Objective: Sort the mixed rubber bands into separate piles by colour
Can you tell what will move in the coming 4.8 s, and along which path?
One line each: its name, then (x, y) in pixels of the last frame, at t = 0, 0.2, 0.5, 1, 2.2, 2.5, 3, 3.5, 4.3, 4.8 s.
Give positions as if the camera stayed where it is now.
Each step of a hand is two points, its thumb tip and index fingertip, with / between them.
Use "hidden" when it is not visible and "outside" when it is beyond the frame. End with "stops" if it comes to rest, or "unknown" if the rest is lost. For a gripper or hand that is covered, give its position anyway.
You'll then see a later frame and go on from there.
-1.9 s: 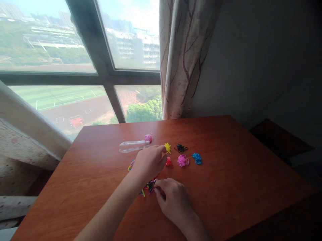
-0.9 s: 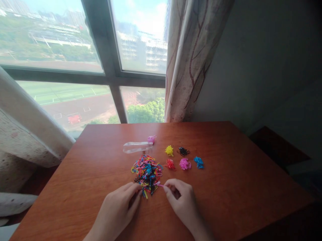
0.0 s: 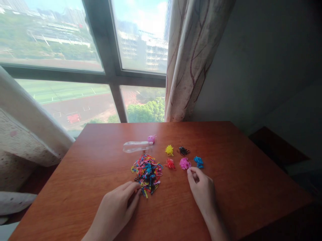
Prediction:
black rubber band: hidden hidden hidden (149, 191) (155, 178) (178, 154) (185, 149) hidden hidden hidden
left hand: (138, 192)/(141, 193) (138, 192)/(141, 193) (138, 193)/(143, 195) (147, 190)/(149, 192) (152, 176)/(153, 178) (174, 155)/(174, 157) (185, 149)/(183, 147) (184, 148)/(184, 144) (143, 180)/(144, 182) (141, 190)/(144, 191)
right hand: (189, 171)/(187, 174) (176, 178)/(174, 183) (166, 187)/(163, 191) (166, 187)/(162, 191) (165, 188)/(163, 193) (166, 188)/(162, 191) (166, 188)/(162, 191) (166, 188)/(162, 191) (165, 188)/(162, 191) (164, 185)/(160, 186)

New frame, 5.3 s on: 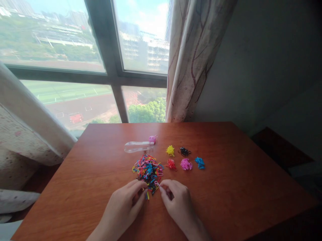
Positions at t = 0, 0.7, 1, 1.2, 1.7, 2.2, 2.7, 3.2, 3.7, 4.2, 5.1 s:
light pink rubber band: (157, 184) (153, 189) (153, 188) (155, 185) (188, 167) (188, 167) hidden hidden hidden hidden hidden
black rubber band: hidden (152, 191) (152, 192) (153, 191) (152, 190) (152, 189) (154, 187) (185, 148) (187, 149) hidden hidden
left hand: (145, 191)/(149, 191) (150, 193)/(153, 194) (149, 193)/(153, 194) (148, 193)/(152, 195) (146, 192)/(149, 195) (146, 192)/(149, 194) (150, 184)/(152, 186) (182, 148)/(181, 150) (190, 146)/(189, 140) (157, 160)/(158, 161) (140, 186)/(145, 186)
right hand: (164, 188)/(160, 190) (158, 194)/(156, 196) (160, 192)/(157, 195) (162, 190)/(159, 193) (190, 170)/(189, 172) (191, 169)/(190, 172) (164, 192)/(160, 196) (164, 194)/(161, 197) (165, 193)/(161, 198) (164, 195)/(160, 198) (163, 192)/(159, 193)

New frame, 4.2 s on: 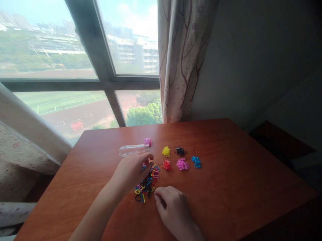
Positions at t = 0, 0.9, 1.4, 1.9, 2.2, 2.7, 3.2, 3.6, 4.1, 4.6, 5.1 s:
blue rubber band: hidden hidden (151, 177) (153, 178) (157, 177) (199, 165) (195, 163) hidden hidden hidden hidden
left hand: (151, 163)/(152, 163) (136, 190)/(141, 189) (136, 192)/(139, 195) (136, 193)/(141, 194) (135, 191)/(139, 193) (133, 190)/(135, 194) (134, 191)/(135, 195) (133, 192)/(134, 197) (133, 196)/(136, 200) (140, 205)/(145, 205) (142, 206)/(147, 204)
right hand: (161, 197)/(156, 200) (160, 194)/(155, 196) (155, 182)/(152, 182) (156, 181)/(154, 182) (161, 179)/(159, 181) (200, 166)/(201, 166) (197, 167)/(196, 167) (167, 185)/(163, 187) (158, 196)/(153, 200) stops

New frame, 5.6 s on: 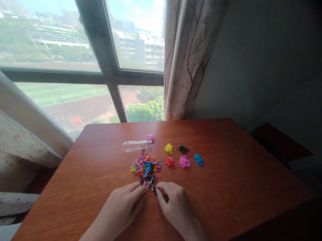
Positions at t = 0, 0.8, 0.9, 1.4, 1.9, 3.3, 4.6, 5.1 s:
yellow rubber band: (147, 189) (168, 149) (168, 147) (168, 146) hidden hidden hidden hidden
blue rubber band: hidden (145, 194) (145, 194) (145, 194) (145, 194) (145, 194) (164, 175) hidden
left hand: (141, 195)/(148, 196) (165, 151)/(166, 154) (165, 148)/(167, 151) (167, 144)/(166, 144) (149, 169)/(153, 170) (137, 188)/(139, 191) stops
right hand: (161, 191)/(157, 194) (161, 192)/(157, 194) (161, 192)/(156, 194) (161, 192)/(156, 195) (159, 195)/(155, 200) (154, 197)/(150, 202) (170, 176)/(169, 182) (168, 180)/(166, 184)

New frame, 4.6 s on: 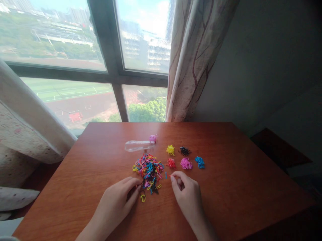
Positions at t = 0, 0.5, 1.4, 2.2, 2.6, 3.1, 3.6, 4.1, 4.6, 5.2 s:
red rubber band: (163, 179) (164, 180) (172, 168) hidden hidden hidden hidden hidden hidden hidden
yellow rubber band: (143, 197) (143, 197) (143, 197) (143, 197) (143, 196) (159, 165) (169, 146) stops
left hand: (139, 188)/(140, 192) (139, 188)/(140, 193) (139, 188)/(140, 193) (138, 196)/(139, 201) (138, 194)/(140, 198) (155, 165)/(156, 166) (169, 146)/(167, 145) (168, 147)/(166, 143) (161, 146)/(161, 148) (166, 149)/(165, 143)
right hand: (172, 177)/(171, 183) (169, 181)/(167, 185) (174, 172)/(171, 176) (168, 182)/(166, 187) stops

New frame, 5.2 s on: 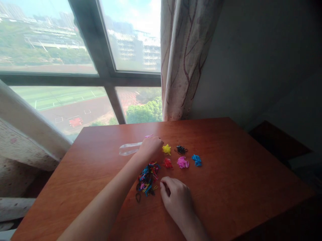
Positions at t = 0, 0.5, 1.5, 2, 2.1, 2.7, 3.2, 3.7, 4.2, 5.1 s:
blue rubber band: hidden hidden (149, 189) (191, 163) (197, 163) (197, 160) hidden hidden hidden hidden
black rubber band: (138, 197) (138, 197) (138, 197) (138, 197) (138, 197) (138, 197) (138, 197) (138, 197) (140, 192) (179, 148)
left hand: (162, 149)/(162, 144) (153, 157)/(153, 161) (132, 190)/(133, 195) (133, 189)/(133, 194) (133, 189)/(134, 194) (134, 188)/(134, 193) (133, 189)/(134, 193) (131, 196)/(136, 198) (136, 195)/(138, 199) (179, 149)/(178, 146)
right hand: (165, 184)/(162, 188) (165, 185)/(162, 190) (155, 190)/(152, 192) (193, 168)/(192, 169) (200, 164)/(199, 165) (200, 162)/(199, 161) (188, 171)/(184, 171) (165, 188)/(160, 192) stops

